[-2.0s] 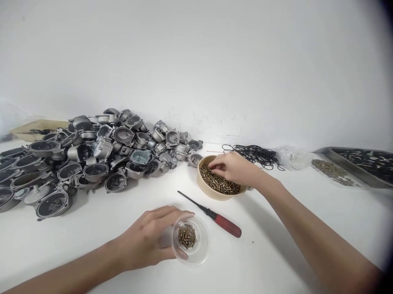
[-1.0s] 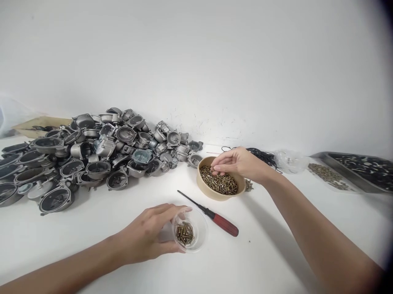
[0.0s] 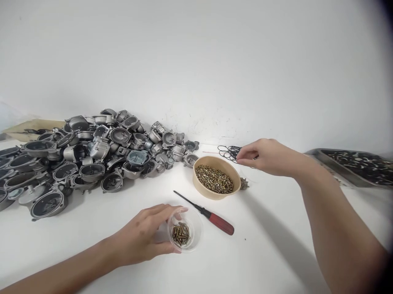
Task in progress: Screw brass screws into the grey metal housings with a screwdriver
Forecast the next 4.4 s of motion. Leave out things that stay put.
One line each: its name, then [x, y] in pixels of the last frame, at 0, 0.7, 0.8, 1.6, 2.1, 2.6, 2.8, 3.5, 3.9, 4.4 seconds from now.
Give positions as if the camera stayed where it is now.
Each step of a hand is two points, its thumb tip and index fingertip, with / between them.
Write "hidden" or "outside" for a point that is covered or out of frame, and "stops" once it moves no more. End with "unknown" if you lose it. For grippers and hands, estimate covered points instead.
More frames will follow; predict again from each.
left hand: [177, 247]/[186, 209] [177, 249]/[186, 209] [177, 249]/[186, 209] [177, 249]/[186, 209] [177, 249]/[185, 209] [177, 251]/[186, 209] [177, 250]/[186, 209] [177, 251]/[184, 209] [163, 227]/[180, 202] [197, 195]/[194, 187]
right hand: [239, 161]/[241, 164] [215, 175]/[213, 180] [216, 174]/[213, 177] [218, 172]/[218, 170] [217, 176]/[214, 176] [210, 177]/[203, 178] [210, 175]/[205, 177] [205, 172]/[201, 175] [210, 176]/[206, 180] [207, 175]/[206, 179]

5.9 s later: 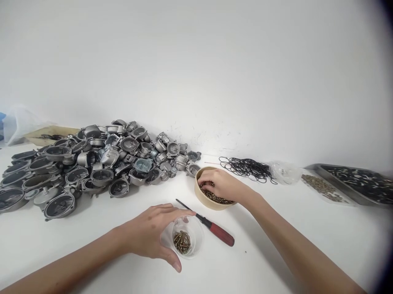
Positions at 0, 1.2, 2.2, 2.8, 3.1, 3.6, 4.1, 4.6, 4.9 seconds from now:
left hand: [181, 278]/[193, 214] [189, 261]/[192, 220] [189, 260]/[192, 220] [189, 260]/[190, 223] [190, 255]/[187, 232] [189, 260]/[196, 223] stops
right hand: [205, 185]/[198, 189] [204, 185]/[198, 187] [207, 183]/[208, 183] [198, 216]/[192, 221] [197, 222]/[190, 229] [205, 183]/[200, 187] [208, 183]/[200, 185] [210, 181]/[201, 182] [204, 184]/[201, 184]

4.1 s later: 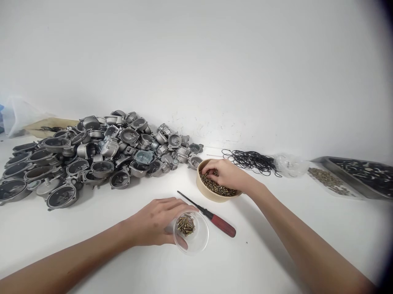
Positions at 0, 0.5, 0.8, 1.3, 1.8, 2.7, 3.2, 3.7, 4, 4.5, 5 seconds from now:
clear plastic cup with brass screws: [190, 231] [190, 230] [190, 229] [190, 229] [189, 228] [189, 221] [189, 221] [189, 221] [189, 221] [189, 221] [189, 230]
left hand: [190, 251]/[198, 213] [190, 251]/[198, 213] [190, 251]/[198, 213] [190, 250]/[198, 212] [191, 250]/[198, 213] [189, 243]/[197, 210] [189, 244]/[196, 209] [188, 244]/[196, 209] [188, 244]/[196, 208] [187, 243]/[195, 210] [191, 245]/[193, 219]
right hand: [210, 175]/[202, 177] [212, 173]/[203, 174] [206, 176]/[203, 176] [209, 176]/[208, 175] [210, 176]/[210, 175] [214, 173]/[209, 173] [211, 175]/[207, 177] [213, 174]/[209, 172] [213, 175]/[209, 172] [212, 181]/[207, 173] [195, 210]/[189, 215]

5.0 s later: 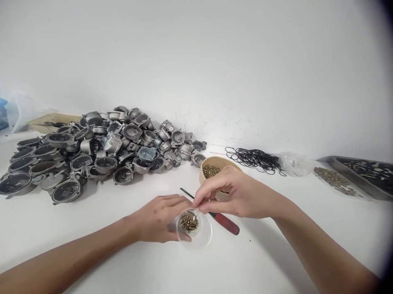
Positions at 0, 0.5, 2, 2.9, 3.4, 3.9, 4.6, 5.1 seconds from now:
left hand: [194, 241]/[196, 216] [194, 245]/[200, 213] [194, 243]/[201, 211] stops
right hand: [200, 207]/[194, 212] [212, 172]/[204, 172] [210, 180]/[208, 181] [211, 173]/[210, 172] [206, 192]/[207, 192] [212, 174]/[206, 175] [208, 189]/[209, 190] [208, 175]/[203, 175]

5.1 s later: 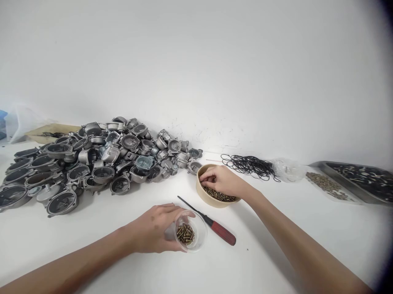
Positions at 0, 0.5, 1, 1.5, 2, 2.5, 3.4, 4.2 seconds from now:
left hand: [187, 250]/[197, 218] [171, 209]/[177, 200] [166, 196]/[168, 203] [165, 190]/[167, 195] [181, 219]/[188, 217] [175, 200]/[184, 202] [176, 208]/[184, 211] [175, 211]/[182, 213]
right hand: [204, 182]/[199, 183] [208, 179]/[208, 181] [175, 233]/[173, 242] unknown

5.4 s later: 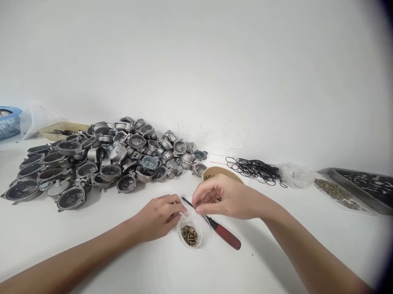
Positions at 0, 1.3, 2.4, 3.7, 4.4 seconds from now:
left hand: [180, 213]/[186, 216] [193, 254]/[196, 202] [188, 244]/[196, 198] [191, 242]/[201, 208] [192, 242]/[201, 221]
right hand: [199, 207]/[196, 205] [213, 179]/[212, 175] [237, 174]/[231, 175] [208, 214]/[204, 218] [200, 212]/[195, 221]

